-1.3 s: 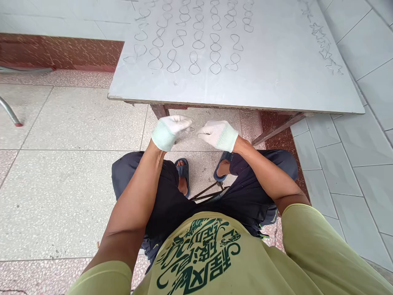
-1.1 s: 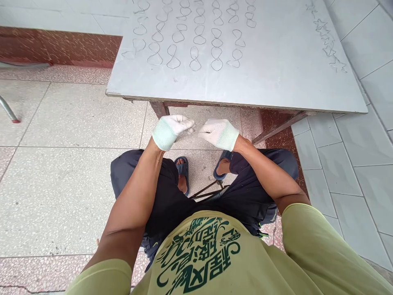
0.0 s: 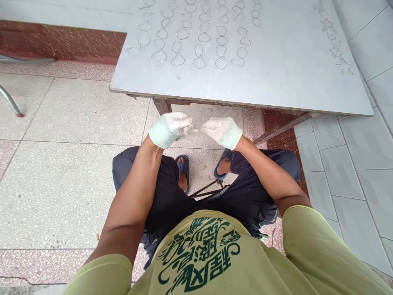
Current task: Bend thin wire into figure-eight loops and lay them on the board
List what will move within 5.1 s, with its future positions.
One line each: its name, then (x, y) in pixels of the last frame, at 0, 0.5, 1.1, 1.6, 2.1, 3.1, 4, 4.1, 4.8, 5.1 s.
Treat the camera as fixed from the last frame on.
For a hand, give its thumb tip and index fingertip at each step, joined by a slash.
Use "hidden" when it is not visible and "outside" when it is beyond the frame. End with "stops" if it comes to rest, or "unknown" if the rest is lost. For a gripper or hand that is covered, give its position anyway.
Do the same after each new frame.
thin wire bent into a star: (196, 130) (196, 126) (199, 126) (199, 122) (198, 122) (190, 113) (195, 120) (196, 121) (197, 129) (197, 128)
left hand: (198, 118)/(186, 127) (185, 102)/(189, 118) (198, 122)/(195, 125) (197, 117)/(195, 120) (191, 105)/(196, 116) (183, 109)/(184, 115) (192, 113)/(192, 120) (193, 114)/(192, 120) (200, 126)/(193, 131) (200, 125)/(194, 129)
right hand: (199, 125)/(204, 136) (200, 127)/(198, 132) (200, 125)/(197, 131) (200, 126)/(201, 127) (201, 126)/(198, 128) (199, 124)/(200, 117) (192, 121)/(196, 131) (194, 121)/(196, 132) (196, 134)/(198, 139) (196, 134)/(198, 140)

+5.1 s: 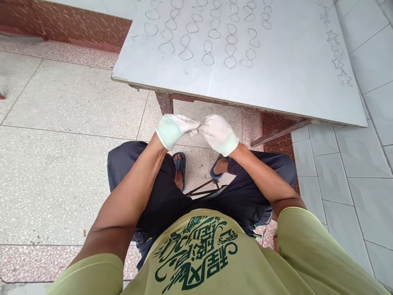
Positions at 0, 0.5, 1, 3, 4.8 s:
thin wire bent into a star: (200, 126) (199, 122) (198, 122) (209, 113) (341, 84)
left hand: (204, 123)/(197, 127) (200, 116)/(195, 119) (198, 113)/(192, 116) (209, 99)/(202, 107) (207, 131)/(200, 131)
right hand: (198, 132)/(200, 138) (201, 125)/(200, 129) (203, 125)/(203, 134) (212, 122)/(209, 119) (333, 89)/(338, 93)

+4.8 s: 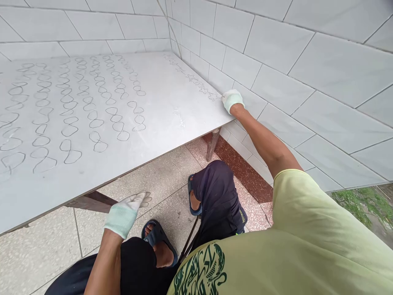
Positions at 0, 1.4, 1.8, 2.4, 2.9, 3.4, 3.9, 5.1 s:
thin figure-eight wire: (139, 89) (140, 98) (166, 115) (173, 137) (155, 172) (119, 189) (107, 185) (88, 177)
right hand: (217, 103)/(222, 102) (133, 108)/(139, 102) (170, 127)/(169, 122) (187, 144)/(181, 145) (165, 167)/(162, 173) (128, 182)/(129, 191) (119, 180)/(122, 186) (92, 174)/(102, 185)

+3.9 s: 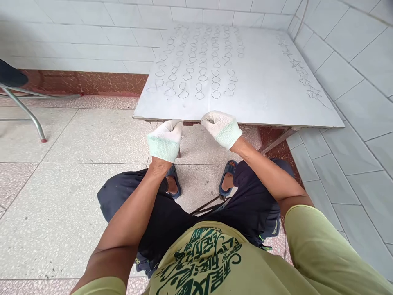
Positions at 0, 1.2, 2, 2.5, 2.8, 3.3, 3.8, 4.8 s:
thin figure-eight wire: (193, 121) (191, 105) (198, 107) (194, 109) (198, 108) (205, 112) (192, 100) (189, 104)
left hand: (181, 123)/(186, 124) (177, 96)/(179, 109) (191, 108)/(190, 113) (186, 106)/(186, 113) (191, 114)/(191, 118) (207, 132)/(205, 130) (203, 120)/(198, 121) (202, 123)/(199, 127)
right hand: (203, 121)/(201, 126) (202, 102)/(196, 116) (204, 100)/(201, 115) (200, 111)/(199, 121) (205, 105)/(203, 116) (206, 101)/(207, 112) (197, 118)/(205, 125) (198, 109)/(204, 124)

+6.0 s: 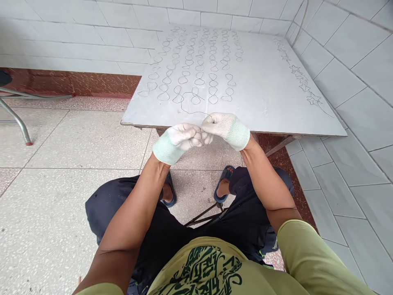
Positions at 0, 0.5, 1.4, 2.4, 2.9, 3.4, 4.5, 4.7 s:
thin figure-eight wire: (189, 104) (184, 107) (194, 107) (190, 107) (191, 106) (196, 107) (212, 119) (211, 119)
left hand: (197, 130)/(195, 141) (194, 130)/(193, 135) (198, 131)/(194, 140) (190, 133)/(190, 137) (191, 132)/(188, 138) (191, 130)/(188, 136) (191, 127)/(189, 126) (190, 126)/(187, 125)
right hand: (192, 125)/(203, 134) (196, 130)/(200, 137) (197, 133)/(196, 138) (199, 131)/(196, 136) (198, 129)/(201, 130) (199, 126)/(202, 135) (193, 123)/(196, 138) (188, 126)/(188, 132)

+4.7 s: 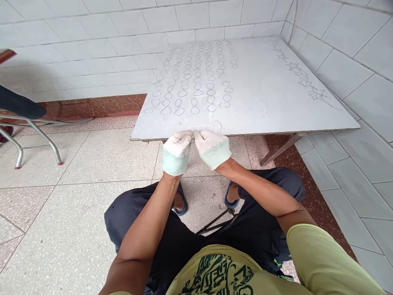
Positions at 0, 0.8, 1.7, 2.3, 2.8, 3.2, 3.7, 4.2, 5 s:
thin figure-eight wire: (211, 126) (209, 131) (201, 134) (210, 130) (209, 129) (209, 129) (200, 126) (200, 124) (198, 122)
left hand: (190, 136)/(189, 135) (192, 136)/(189, 135) (192, 136)/(188, 132) (192, 138)/(191, 142) (192, 134)/(190, 138) (191, 132)/(191, 138) (189, 139)/(185, 144) (187, 143)/(182, 145) (188, 137)/(186, 143)
right hand: (190, 135)/(191, 141) (194, 136)/(190, 142) (193, 136)/(193, 146) (195, 142)/(198, 148) (197, 142)/(196, 147) (197, 142)/(197, 148) (195, 144)/(196, 150) (195, 141)/(194, 149) (194, 140)/(195, 150)

